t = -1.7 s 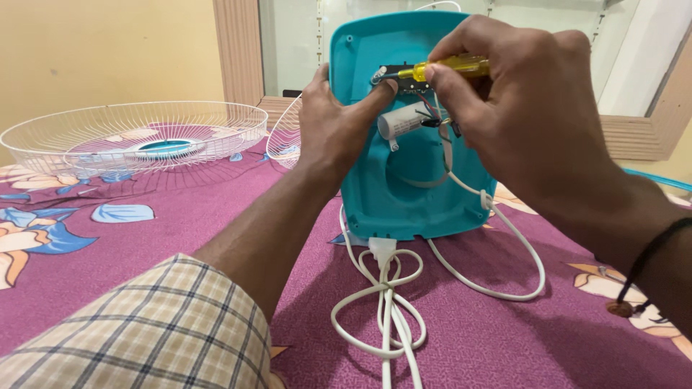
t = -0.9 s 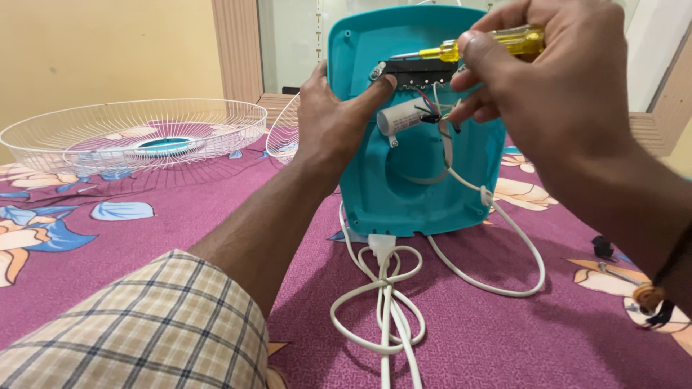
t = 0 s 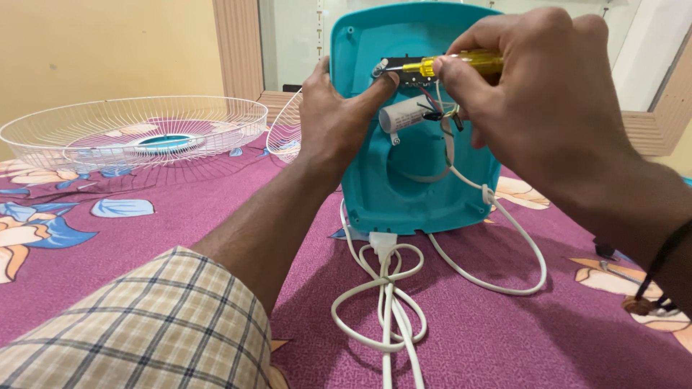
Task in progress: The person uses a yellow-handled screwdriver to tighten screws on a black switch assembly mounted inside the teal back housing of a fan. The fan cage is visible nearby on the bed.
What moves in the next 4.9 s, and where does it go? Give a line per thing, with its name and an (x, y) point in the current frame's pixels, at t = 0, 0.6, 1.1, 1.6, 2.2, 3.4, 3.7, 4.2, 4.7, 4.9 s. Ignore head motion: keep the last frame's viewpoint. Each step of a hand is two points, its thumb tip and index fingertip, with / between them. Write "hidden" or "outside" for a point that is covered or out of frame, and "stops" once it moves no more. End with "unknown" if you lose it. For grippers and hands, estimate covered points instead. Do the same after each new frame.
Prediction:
yellow-handled screwdriver: (444, 66) (439, 73) (479, 37) (451, 62) (448, 63) (484, 39) (453, 64) (452, 60) (447, 65) (438, 66)
left hand: (395, 78)/(359, 63) (395, 77)/(353, 60) (392, 80)/(369, 62) (392, 82)/(365, 64) (392, 82)/(364, 64) (303, 31)/(327, 43) (319, 44)/(325, 39) (326, 44)/(366, 65) (328, 37)/(377, 64) (328, 38)/(380, 65)
right hand: (442, 61)/(447, 62) (444, 53)/(444, 95) (507, 18)/(498, 36) (441, 58)/(445, 53) (439, 58)/(441, 56) (481, 29)/(480, 32) (445, 61)/(444, 53) (447, 52)/(450, 47) (439, 62)/(444, 60) (425, 56)/(437, 61)

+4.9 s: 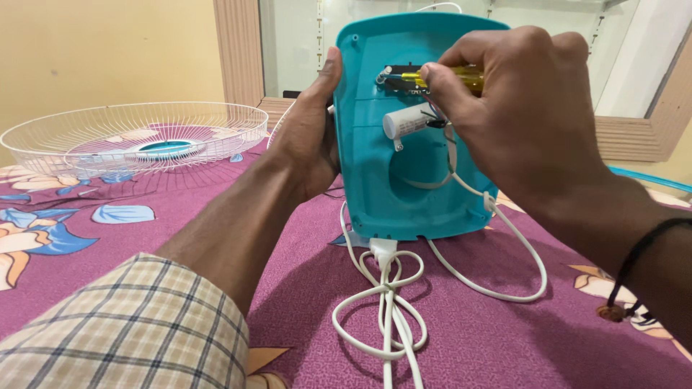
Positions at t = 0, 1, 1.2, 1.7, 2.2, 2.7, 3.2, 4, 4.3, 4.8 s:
yellow-handled screwdriver: (437, 78) (485, 40) (454, 61) (449, 74) (440, 76) (455, 71) (453, 62) (444, 72) (439, 83) (467, 58)
left hand: (330, 49)/(381, 75) (374, 91)/(378, 80) (373, 92)/(373, 81) (373, 83)/(375, 79) (375, 84)/(377, 80) (375, 84)/(377, 82) (365, 81)/(377, 81) (369, 85)/(380, 83) (370, 89)/(378, 89) (368, 84)/(377, 82)
right hand: (424, 68)/(436, 73) (480, 38)/(484, 32) (448, 61)/(449, 43) (442, 69)/(445, 64) (438, 64)/(453, 69) (475, 53)/(465, 91) (443, 59)/(445, 44) (437, 62)/(452, 70) (443, 67)/(453, 102) (493, 38)/(475, 75)

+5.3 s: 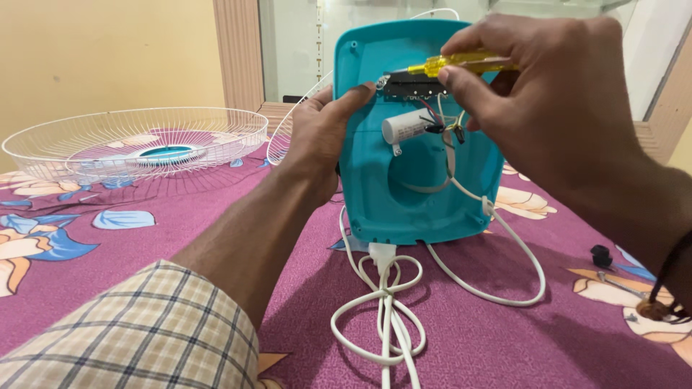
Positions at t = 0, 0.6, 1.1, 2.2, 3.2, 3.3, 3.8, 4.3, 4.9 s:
yellow-handled screwdriver: (454, 66) (449, 76) (438, 82) (462, 53) (442, 71) (442, 73) (448, 80) (472, 37) (449, 70)
right hand: (447, 67)/(445, 47) (449, 74)/(449, 72) (442, 66)/(458, 87) (457, 55)/(461, 54) (441, 55)/(450, 66) (440, 57)/(454, 68) (457, 62)/(463, 104) (467, 50)/(472, 33) (446, 72)/(447, 52)

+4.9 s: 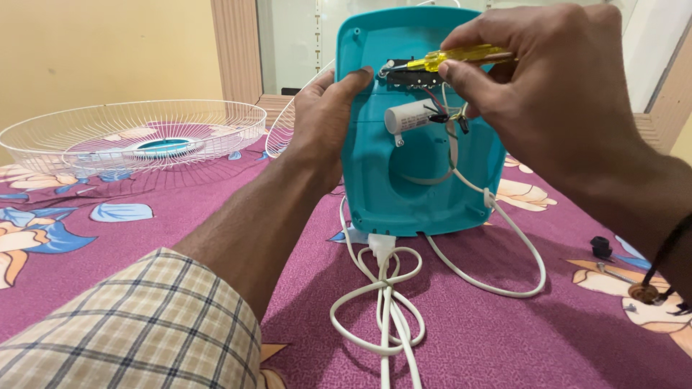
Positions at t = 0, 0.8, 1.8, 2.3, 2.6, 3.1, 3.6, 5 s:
yellow-handled screwdriver: (451, 59) (431, 74) (457, 43) (449, 59) (439, 56) (431, 79) (447, 89) (455, 62)
right hand: (448, 61)/(449, 41) (436, 55)/(449, 83) (453, 52)/(450, 31) (442, 61)/(443, 44) (428, 50)/(431, 38) (438, 54)/(445, 94) (466, 70)/(443, 113) (446, 53)/(449, 58)

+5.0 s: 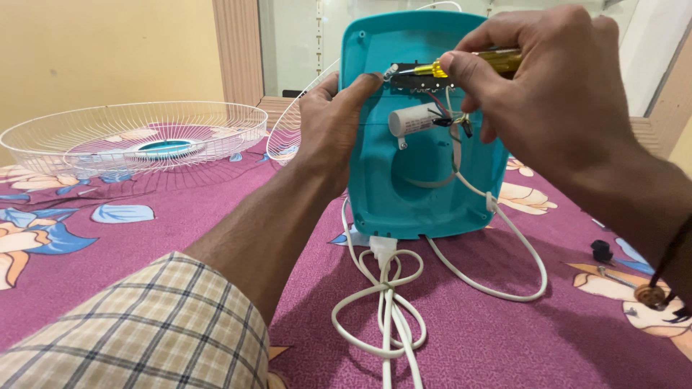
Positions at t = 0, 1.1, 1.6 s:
yellow-handled screwdriver: (457, 65) (441, 75) (453, 68)
right hand: (448, 56)/(451, 61) (438, 65)/(451, 86) (458, 55)/(455, 70)

